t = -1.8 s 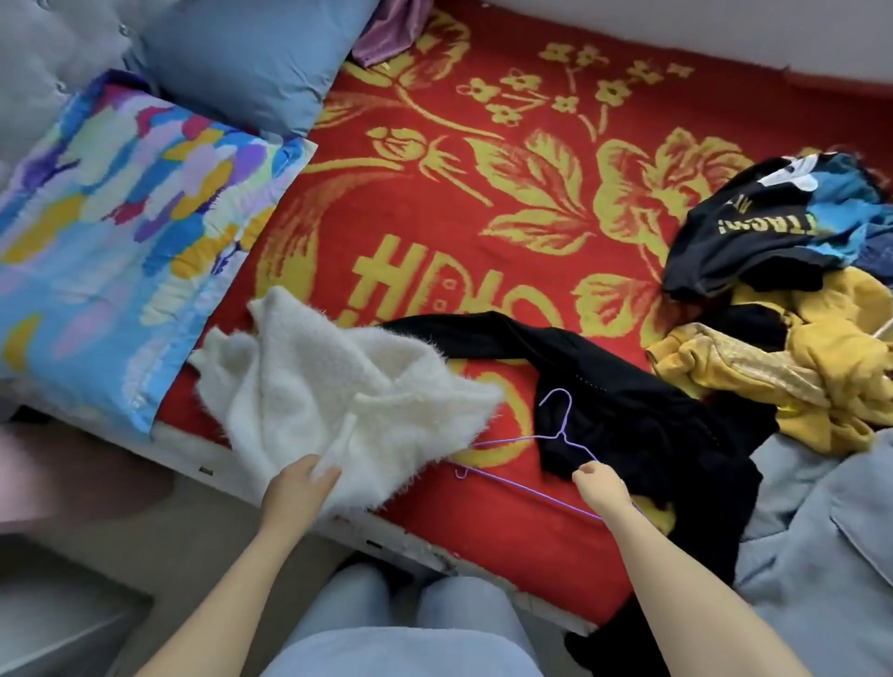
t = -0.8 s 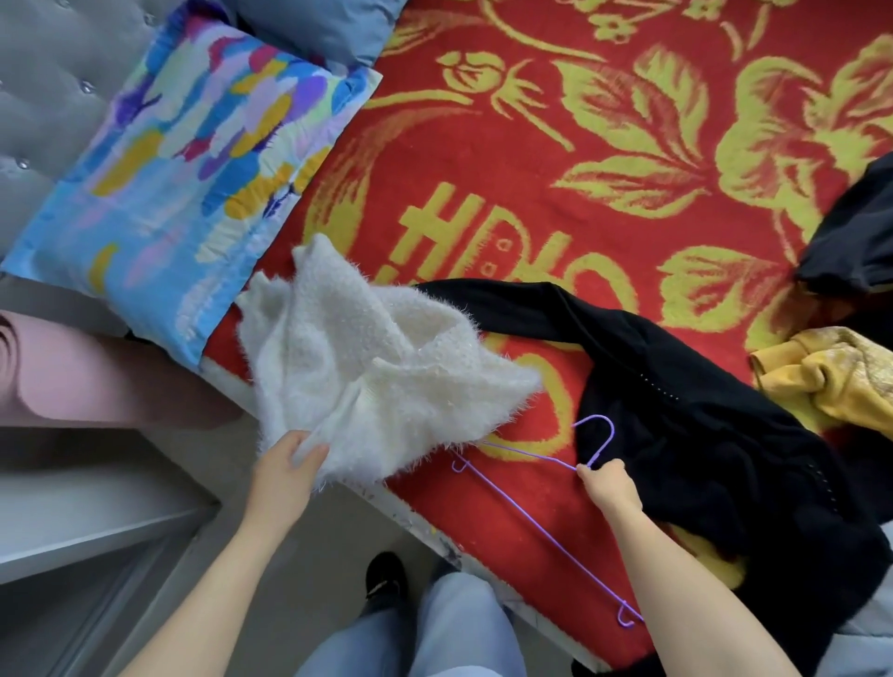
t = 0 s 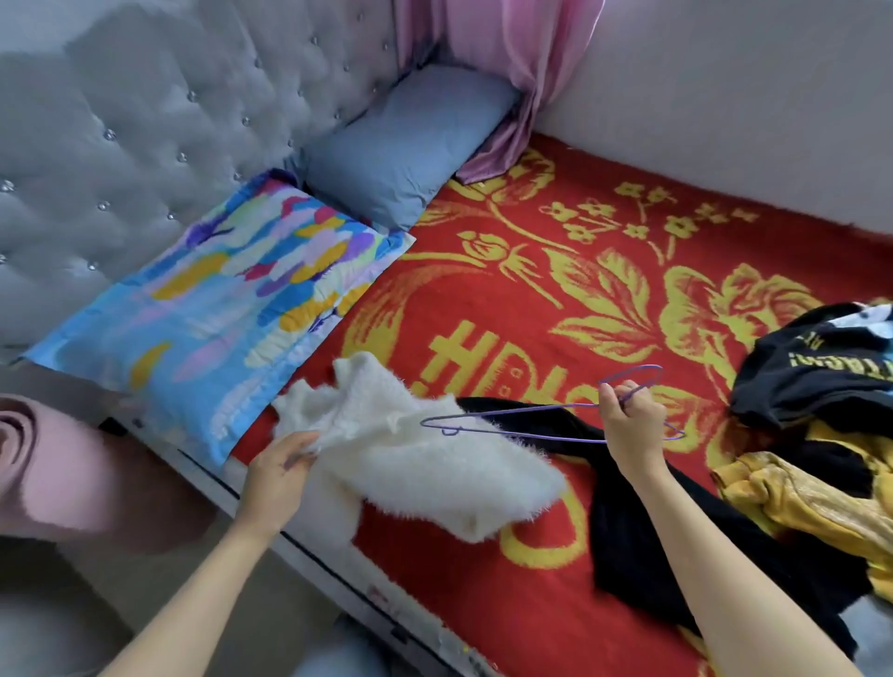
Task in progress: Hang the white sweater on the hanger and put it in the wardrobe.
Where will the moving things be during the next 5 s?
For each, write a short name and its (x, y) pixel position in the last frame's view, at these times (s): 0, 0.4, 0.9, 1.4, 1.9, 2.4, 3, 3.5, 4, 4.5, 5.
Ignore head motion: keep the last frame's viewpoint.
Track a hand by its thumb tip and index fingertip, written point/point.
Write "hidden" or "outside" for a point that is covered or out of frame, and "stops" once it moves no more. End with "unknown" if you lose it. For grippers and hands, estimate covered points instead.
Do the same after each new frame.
white fluffy sweater: (407, 454) (340, 429) (318, 431) (312, 443) (311, 449) (307, 457) (306, 466) (310, 465) (313, 465) (320, 456) (319, 426)
purple wire hanger: (572, 419) (510, 334) (470, 324) (428, 306) (434, 306) (443, 314) (440, 381) (433, 414) (419, 392) (450, 380) (484, 349)
left hand: (307, 457)/(317, 436) (269, 381)/(283, 366) (246, 376)/(257, 356) (237, 391)/(235, 374) (234, 401)/(231, 386) (229, 422)/(230, 404) (228, 450)/(232, 435) (227, 449)/(224, 431) (239, 439)/(245, 427) (315, 358)/(325, 349) (325, 303)/(327, 277)
right hand: (605, 388)/(617, 417) (548, 296)/(533, 332) (488, 287)/(487, 321) (390, 264)/(436, 298) (374, 311)/(425, 323) (391, 315)/(440, 329) (431, 336)/(451, 367) (459, 371)/(441, 406) (433, 348)/(425, 390) (438, 339)/(416, 380) (485, 320)/(462, 352)

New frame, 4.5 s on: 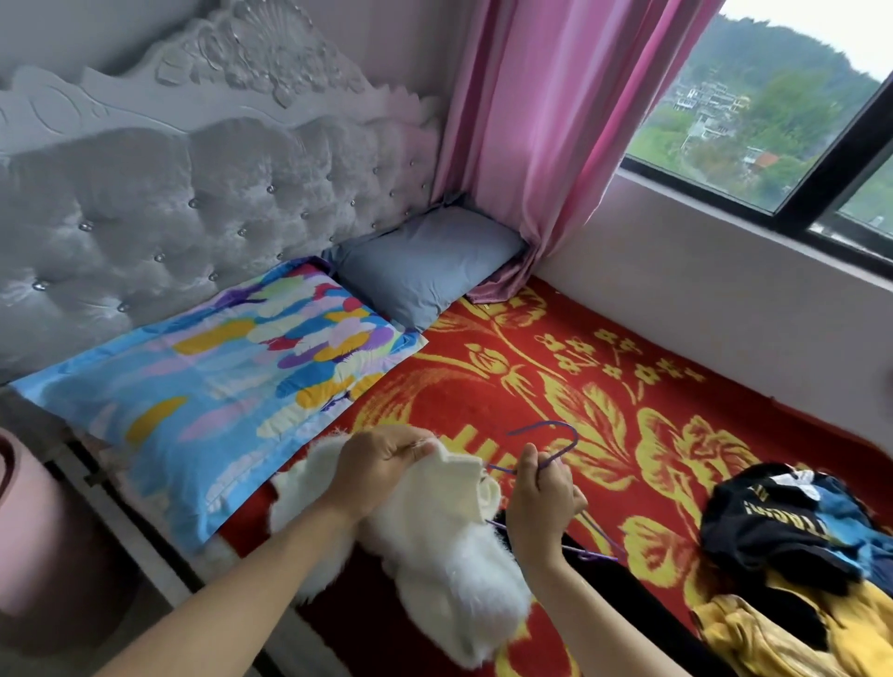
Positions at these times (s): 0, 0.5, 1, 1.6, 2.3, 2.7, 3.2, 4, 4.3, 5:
white fluffy sweater: (426, 537) (439, 507) (467, 468) (464, 440) (466, 506) (456, 483) (412, 450) (412, 452) (427, 472) (468, 479)
purple wire hanger: (537, 482) (567, 459) (640, 435) (632, 429) (635, 404) (593, 370) (543, 269) (413, 267) (394, 303) (523, 275)
left hand: (433, 443)/(439, 437) (472, 401)/(456, 377) (429, 390)/(418, 381) (481, 303)/(488, 250) (555, 377)/(516, 389) (523, 333)/(493, 340) (443, 253)/(438, 273) (326, 243)/(302, 296) (328, 276)/(283, 327) (430, 246)/(396, 296)
right hand: (535, 444)/(521, 477) (573, 434)/(559, 459) (651, 410)/(645, 429) (644, 401)/(640, 443) (618, 356)/(588, 393) (597, 455)/(584, 449) (510, 439)/(511, 405) (607, 465)/(636, 465) (635, 459)/(656, 467) (499, 378)/(482, 380)

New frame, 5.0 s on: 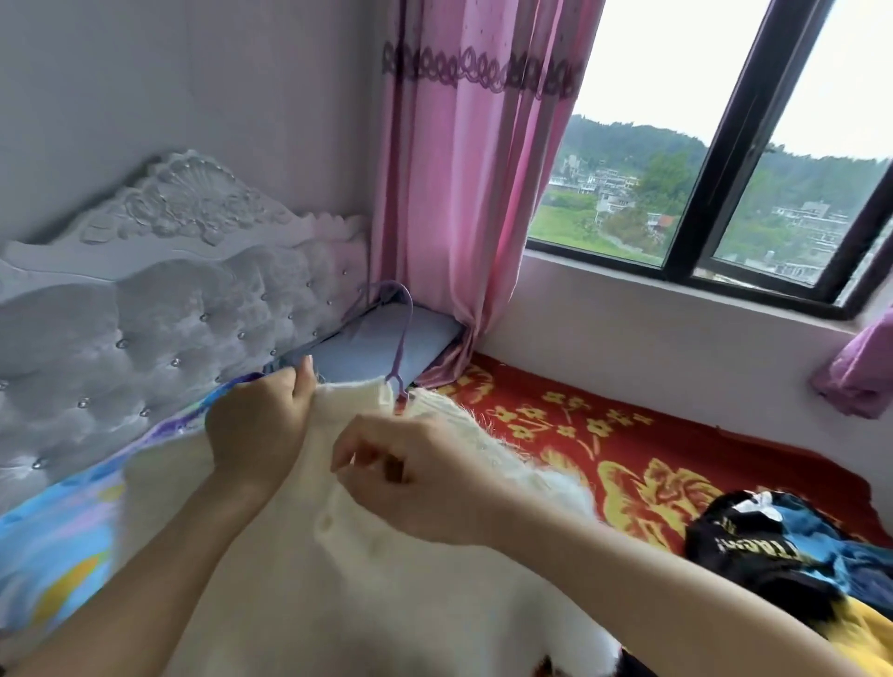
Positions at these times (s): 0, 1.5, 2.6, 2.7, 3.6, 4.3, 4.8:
white fluffy sweater: (370, 572) (376, 489) (357, 481) (322, 494) hidden hidden hidden
purple wire hanger: (398, 366) (353, 302) (385, 292) (349, 297) hidden hidden hidden
left hand: (306, 356)/(283, 405) (265, 315)/(247, 374) (203, 313)/(150, 360) (175, 323)/(95, 368) unknown
right hand: (356, 464)/(337, 469) (500, 323)/(537, 358) (475, 350)/(503, 369) (440, 363)/(461, 384) outside unknown

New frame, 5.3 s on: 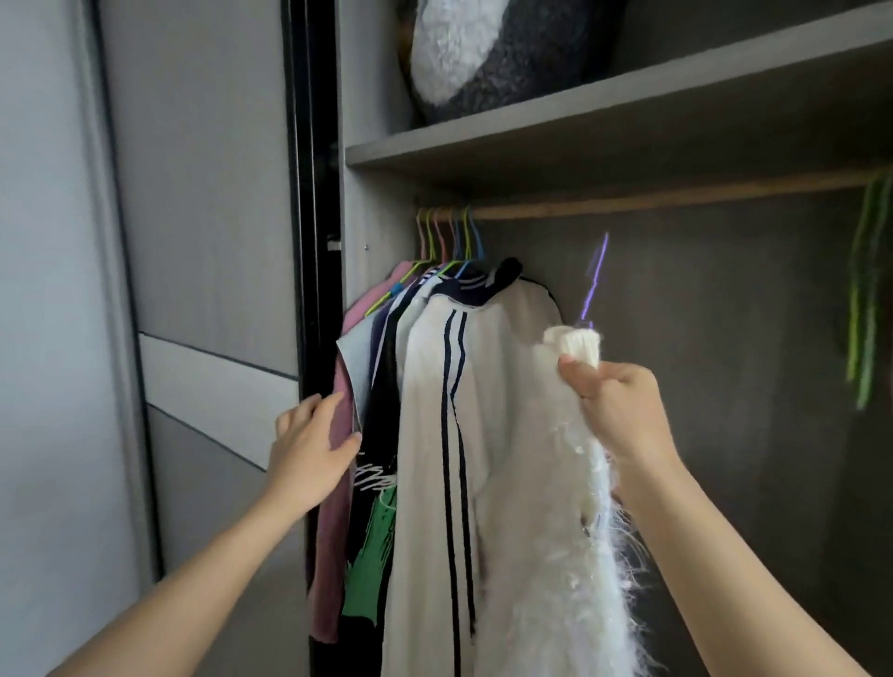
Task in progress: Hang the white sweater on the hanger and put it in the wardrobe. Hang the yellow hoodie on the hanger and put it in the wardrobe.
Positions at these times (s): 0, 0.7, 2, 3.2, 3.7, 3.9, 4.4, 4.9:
white fluffy sweater: (551, 516) (543, 381) (499, 411) (494, 374) (494, 374) (494, 374) (494, 374) hidden
purple wire hanger: (590, 300) (537, 214) (487, 240) (487, 240) (487, 240) (487, 240) hidden hidden
lime green wire hanger: (858, 293) (858, 293) (858, 293) (763, 279) (700, 256) (646, 294) (844, 643) hidden
left hand: (354, 426)/(338, 385) (348, 314)/(334, 269) (443, 366)/(450, 355) (588, 398)/(593, 370) (559, 356)/(547, 302) (536, 374)/(514, 311) (555, 581)/(586, 488) unknown
right hand: (557, 350)/(575, 381) (517, 253)/(522, 264) (600, 290)/(620, 286) outside (803, 292)/(791, 272) (774, 333)/(774, 314) unknown

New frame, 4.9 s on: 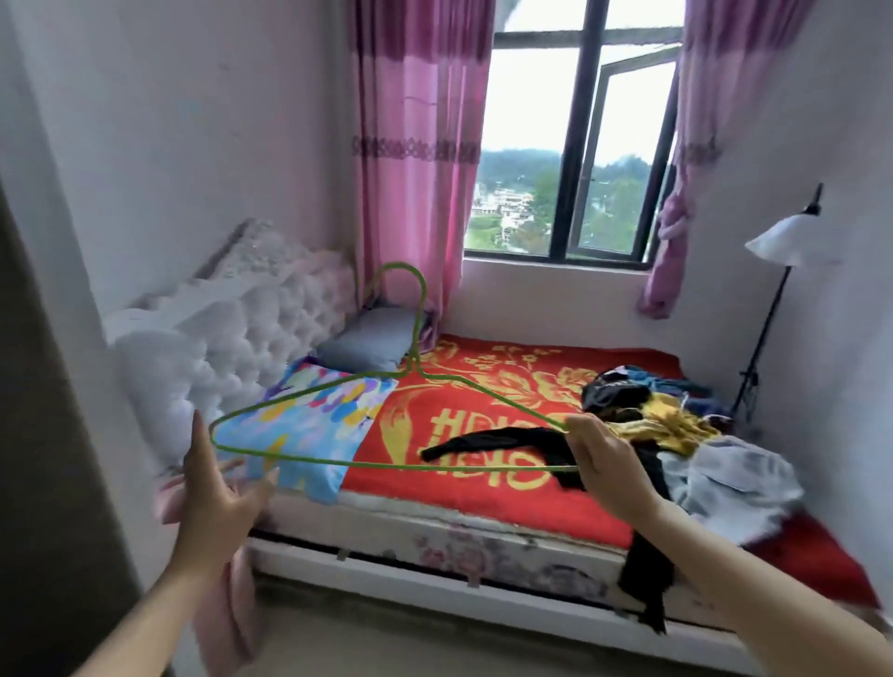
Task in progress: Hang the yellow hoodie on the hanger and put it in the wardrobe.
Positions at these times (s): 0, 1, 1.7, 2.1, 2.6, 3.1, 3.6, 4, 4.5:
lime green wire hanger: (407, 408) (651, 546) (575, 470) (583, 437) (602, 457) (594, 451) stops
yellow hoodie: (670, 423) (670, 423) (670, 423) (670, 423) (670, 423) (670, 423) (667, 421) (671, 413) (657, 405)
left hand: (275, 476)/(206, 409) (538, 524)/(531, 525) (494, 455)/(495, 458) (513, 424)/(511, 425) (561, 427)/(554, 428) (574, 427)/(570, 429) (567, 421)/(563, 425) (586, 420)/(588, 425) (580, 408)/(579, 414)
right hand: (572, 438)/(565, 427) (785, 627)/(769, 588) (649, 463)/(642, 461) (635, 429)/(637, 432) (668, 440)/(670, 440) (667, 421)/(679, 423) (668, 422)/(672, 427) (680, 433)/(683, 436) (657, 415)/(662, 420)

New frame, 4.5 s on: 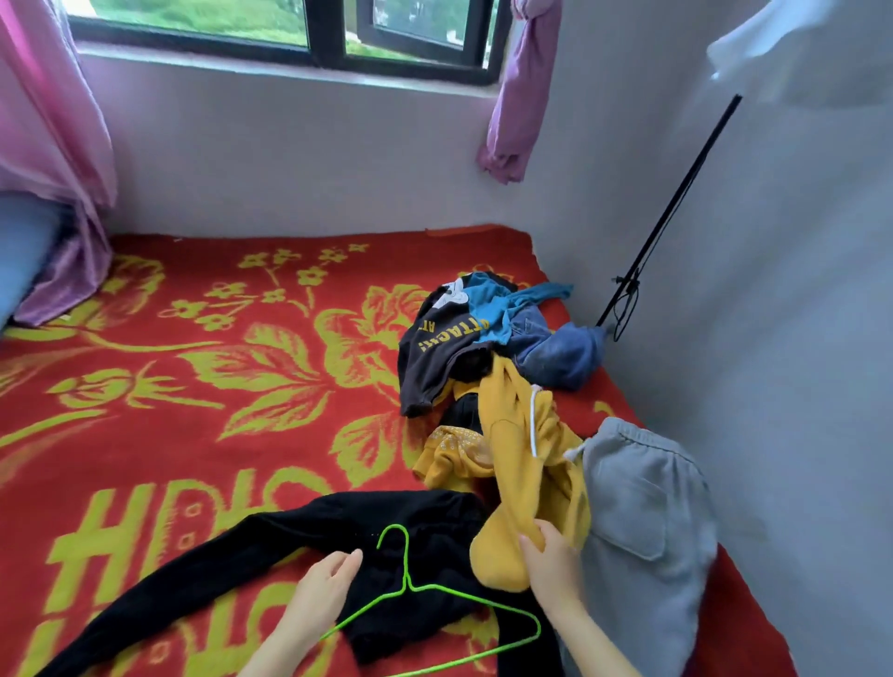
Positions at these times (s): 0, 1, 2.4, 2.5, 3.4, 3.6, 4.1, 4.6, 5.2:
yellow hoodie: (519, 468) outside outside outside outside outside outside outside outside
left hand: (355, 552)/(354, 578) outside outside outside outside outside unknown

